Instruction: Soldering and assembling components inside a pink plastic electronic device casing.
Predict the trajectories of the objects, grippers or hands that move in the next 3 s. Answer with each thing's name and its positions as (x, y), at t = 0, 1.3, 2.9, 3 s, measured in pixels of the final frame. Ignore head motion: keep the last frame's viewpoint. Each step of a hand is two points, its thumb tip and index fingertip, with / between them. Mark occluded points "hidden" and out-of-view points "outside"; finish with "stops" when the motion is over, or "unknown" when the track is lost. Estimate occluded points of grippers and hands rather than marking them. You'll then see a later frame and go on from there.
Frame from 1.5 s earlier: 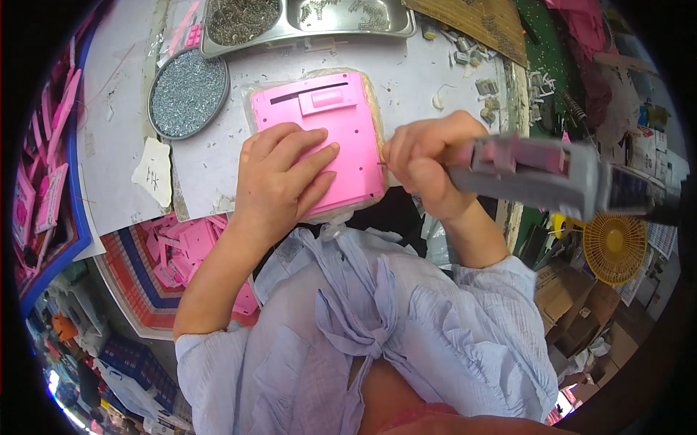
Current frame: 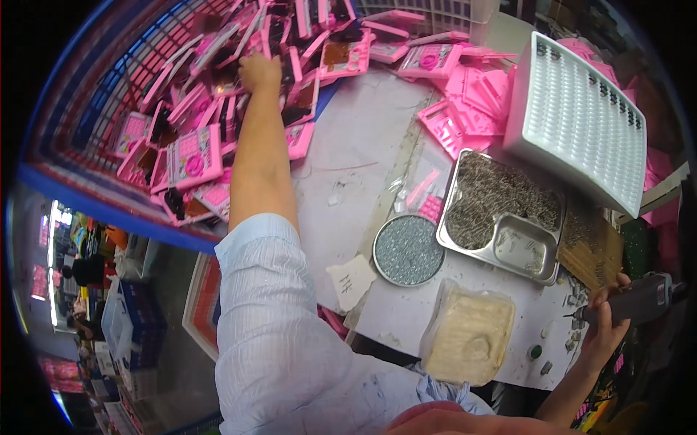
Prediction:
open pink casing with circuit board: (272, 65) (468, 335) stops
left hand: (273, 58)/(257, 60) (419, 379)/(427, 379) (461, 351)/(475, 329) (461, 351)/(475, 329)
right hand: (603, 301)/(619, 271) (514, 321)/(489, 314) (475, 358)/(484, 347) (475, 358)/(484, 347)

